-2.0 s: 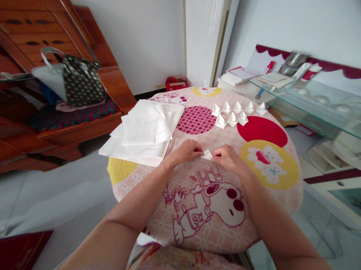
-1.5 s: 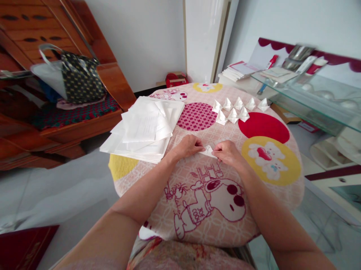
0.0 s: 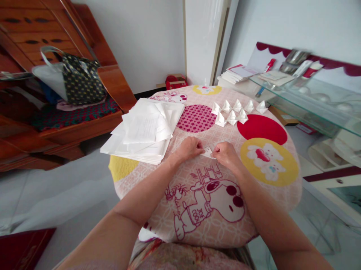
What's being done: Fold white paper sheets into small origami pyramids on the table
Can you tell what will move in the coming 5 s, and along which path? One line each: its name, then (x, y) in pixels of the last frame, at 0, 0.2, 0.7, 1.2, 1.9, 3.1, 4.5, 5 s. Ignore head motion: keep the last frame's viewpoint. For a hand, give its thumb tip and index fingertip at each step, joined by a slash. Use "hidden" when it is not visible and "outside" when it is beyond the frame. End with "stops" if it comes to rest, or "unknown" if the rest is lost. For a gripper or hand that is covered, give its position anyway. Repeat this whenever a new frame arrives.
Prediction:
small folded white paper: (208, 153) (208, 153) (208, 153) (209, 155) (209, 155) (213, 149) (214, 146) (212, 146)
left hand: (201, 151)/(200, 151) (202, 150)/(207, 149) (202, 151)/(208, 153) (203, 151)/(208, 151) (202, 151)/(208, 144) (209, 155)/(209, 157) (213, 145)/(202, 151) (213, 142)/(204, 150)
right hand: (214, 155)/(213, 157) (214, 154)/(213, 156) (210, 156)/(211, 157) (218, 159)/(219, 161) (210, 152)/(211, 154) (209, 147)/(213, 153) (214, 144)/(215, 148) (211, 144)/(213, 150)

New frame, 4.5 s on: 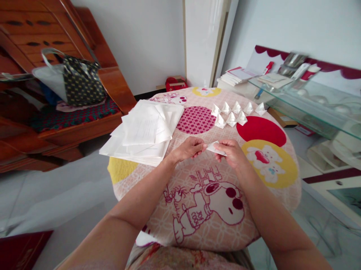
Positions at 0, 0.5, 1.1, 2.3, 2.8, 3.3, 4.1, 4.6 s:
small folded white paper: (214, 148) (212, 148) (210, 141) (209, 142) (207, 140) (207, 139) (208, 141) (209, 143)
left hand: (212, 147)/(201, 153) (212, 143)/(203, 152) (211, 146)/(211, 137) (209, 145)/(211, 137) (203, 141)/(207, 135) (203, 142)/(208, 136) (211, 141)/(212, 145) (209, 140)/(212, 143)

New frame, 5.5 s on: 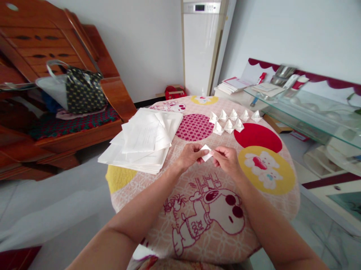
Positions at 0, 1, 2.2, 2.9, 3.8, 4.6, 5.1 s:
small folded white paper: (207, 153) (212, 152) (208, 150) (209, 145) (206, 151) (208, 155) (211, 157)
left hand: (213, 151)/(205, 156) (212, 150)/(206, 152) (206, 144)/(200, 152) (213, 150)/(206, 156) (208, 145)/(202, 155) (206, 153)/(206, 147) (207, 160)/(207, 145)
right hand: (210, 152)/(214, 160) (217, 147)/(218, 157) (212, 152)/(216, 162) (212, 148)/(215, 158) (209, 151)/(211, 161) (210, 153)/(213, 160) (211, 152)/(214, 157)

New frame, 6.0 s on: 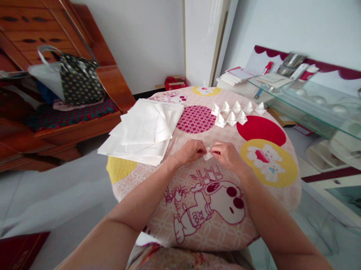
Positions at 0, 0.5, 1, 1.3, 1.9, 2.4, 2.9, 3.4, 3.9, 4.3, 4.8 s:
left hand: (199, 154)/(206, 157) (200, 154)/(204, 157) (200, 153)/(204, 155) (202, 151)/(204, 153) (203, 150)/(202, 152) (202, 149)/(200, 152) (204, 150)/(203, 150) (210, 150)/(207, 154) (208, 150)/(206, 154) (207, 148)/(205, 152) (207, 152)/(208, 152)

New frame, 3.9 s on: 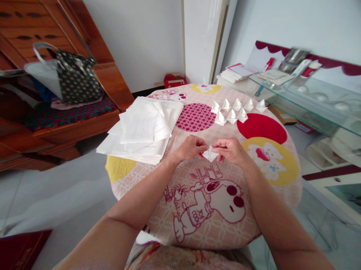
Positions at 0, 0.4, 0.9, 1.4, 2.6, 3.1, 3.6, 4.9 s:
small folded white paper: (210, 154) (210, 153) (212, 154) (212, 154) (210, 146) (210, 146) (209, 147) (213, 152)
left hand: (208, 148)/(206, 153) (207, 147)/(205, 151) (207, 151)/(208, 151) (209, 151)/(209, 152) (206, 143)/(205, 144) (207, 143)/(205, 145) (207, 144)/(205, 145) (211, 147)/(207, 151)

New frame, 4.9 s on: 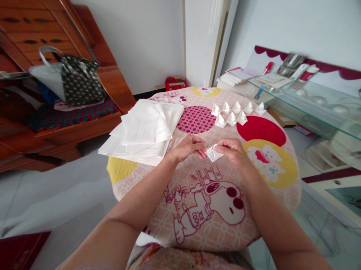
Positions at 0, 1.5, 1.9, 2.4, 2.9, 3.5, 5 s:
small folded white paper: (213, 154) (212, 157) (213, 156) (214, 155) (214, 155) (210, 155) (208, 146)
left hand: (211, 149)/(207, 152) (211, 155)/(209, 158) (216, 156)/(207, 156) (216, 152)/(205, 154) (216, 153)/(210, 155) (215, 154)/(208, 155) (211, 145)/(207, 147)
right hand: (214, 148)/(219, 155) (210, 150)/(215, 156) (211, 149)/(215, 155) (213, 147)/(216, 154) (213, 148)/(216, 154) (209, 148)/(212, 156) (213, 143)/(212, 149)

